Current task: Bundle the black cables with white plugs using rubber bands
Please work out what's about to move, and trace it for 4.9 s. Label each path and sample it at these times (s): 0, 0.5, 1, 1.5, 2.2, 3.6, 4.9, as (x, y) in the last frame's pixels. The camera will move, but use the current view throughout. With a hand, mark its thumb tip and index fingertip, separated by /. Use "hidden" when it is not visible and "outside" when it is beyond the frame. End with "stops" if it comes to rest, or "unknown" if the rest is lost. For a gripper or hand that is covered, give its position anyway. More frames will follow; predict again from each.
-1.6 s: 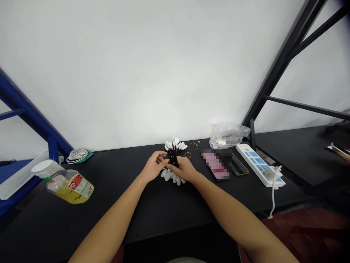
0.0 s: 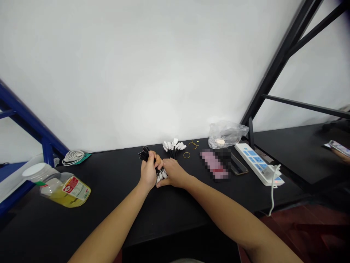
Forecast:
bundle of black cables with white plugs: (153, 165) (159, 168) (161, 168) (161, 168) (164, 169) (159, 172) (160, 171)
yellow rubber band: (186, 155) (186, 155) (186, 155) (186, 156) (177, 154) (168, 168) (171, 158)
left hand: (152, 150)/(156, 158) (167, 157)/(160, 167) (174, 169)/(176, 167) (168, 161)/(159, 168) (173, 164)/(168, 163) (173, 170)/(175, 167) (170, 160)/(168, 161)
right hand: (155, 189)/(158, 168) (163, 169)/(162, 152) (164, 166)/(156, 164) (186, 158)/(184, 157) (178, 153)/(179, 154) (164, 178)/(163, 164) (178, 148)/(177, 157)

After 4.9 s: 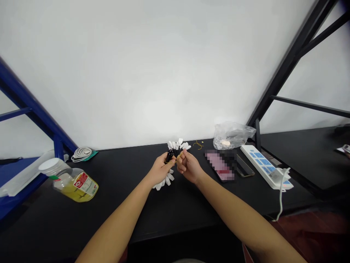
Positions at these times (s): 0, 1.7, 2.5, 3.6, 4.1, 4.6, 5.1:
bundle of black cables with white plugs: (166, 170) hidden (166, 169) (172, 167) (172, 169) (169, 169) (166, 169)
right hand: (184, 148)/(183, 157) (173, 170)/(175, 155) (171, 166)/(179, 170) (184, 148)/(178, 148) (174, 163)/(177, 154) (173, 163)/(174, 152) (181, 154)/(179, 149)

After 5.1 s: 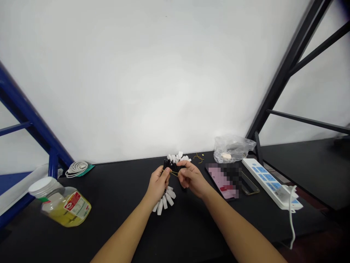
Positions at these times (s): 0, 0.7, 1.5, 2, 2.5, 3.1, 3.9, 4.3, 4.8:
bundle of black cables with white plugs: (165, 187) (173, 190) (168, 191) (172, 193) (159, 171) (157, 172) (160, 175) (155, 172) (156, 170)
yellow rubber band: (174, 173) (179, 174) (181, 180) (183, 185) hidden hidden hidden (156, 187) hidden
left hand: (170, 167)/(171, 173) (178, 176)/(180, 180) (185, 182)/(185, 186) (180, 189)/(178, 191) (153, 179)/(156, 160) (149, 173)/(145, 158) (161, 176)/(157, 161) (157, 171)/(152, 162) (161, 174)/(155, 163)
right hand: (181, 170)/(179, 164) (182, 171)/(178, 165) (180, 177)/(176, 169) (183, 176)/(178, 181) (166, 198)/(162, 184) (167, 195)/(163, 184) (163, 208)/(160, 194) stops

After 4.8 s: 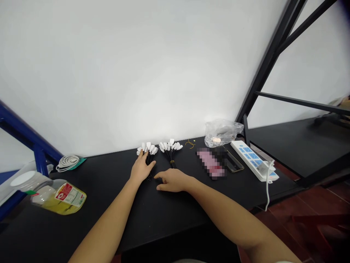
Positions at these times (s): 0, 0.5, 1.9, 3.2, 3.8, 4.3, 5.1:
bundle of black cables with white plugs: (148, 158) (148, 157) (138, 158) stops
bundle of black cables with white plugs: (171, 153) (171, 153) (161, 161) (156, 158) (158, 159) (157, 161) (156, 163)
yellow rubber band: (172, 161) (172, 161) hidden (165, 163) stops
left hand: (154, 160)/(148, 151) (154, 160)/(148, 152) (160, 171)/(171, 165) (164, 165)/(166, 155) (170, 167)/(168, 167) (169, 169)/(168, 171) (168, 171)/(168, 170)
right hand: (157, 189)/(154, 179) (158, 188)/(155, 179) (167, 176)/(169, 174) (167, 166)/(166, 163) (166, 166)/(171, 164) (169, 167)/(174, 166) (164, 162)/(173, 167)

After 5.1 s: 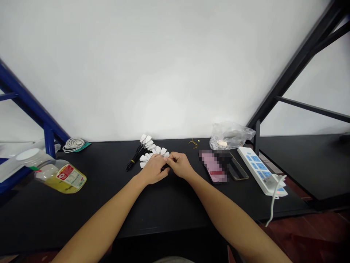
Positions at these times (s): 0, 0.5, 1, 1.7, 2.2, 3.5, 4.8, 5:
bundle of black cables with white plugs: (140, 150) (140, 150) (140, 150) (140, 150) (140, 150) hidden (154, 158) (155, 158)
bundle of black cables with white plugs: (156, 158) (154, 160) (152, 159) (153, 163) (175, 162) (166, 151) stops
yellow rubber band: (133, 161) (133, 161) (133, 161) (133, 161) (133, 161) hidden (172, 157) (172, 157)
yellow rubber band: (169, 160) (168, 161) (170, 159) (178, 154) (183, 150) (188, 165) hidden hidden
left hand: (168, 167)/(168, 167) (171, 168)/(165, 169) (173, 165)/(163, 166) (167, 163)/(159, 170) (177, 169)/(173, 170) unknown
right hand: (165, 158)/(173, 164) (165, 161)/(174, 165) (165, 156)/(173, 158) (177, 155)/(178, 153) (184, 148)/(182, 148) (181, 155)/(183, 157) (173, 157)/(176, 157) (172, 155)/(179, 158)

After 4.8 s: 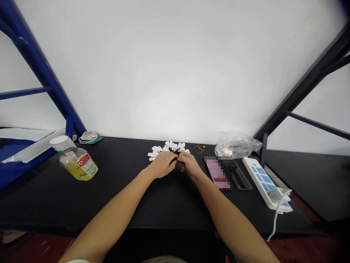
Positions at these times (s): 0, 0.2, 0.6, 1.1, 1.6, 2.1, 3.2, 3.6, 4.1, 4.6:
left hand: (176, 162)/(180, 159) (176, 161)/(179, 160) (179, 165)/(175, 162) (175, 162)/(174, 164) (175, 164)/(173, 166) (180, 167)/(174, 165) (180, 164)/(170, 165) (180, 165)/(169, 165) (181, 165)/(170, 165) (179, 165)/(167, 164)

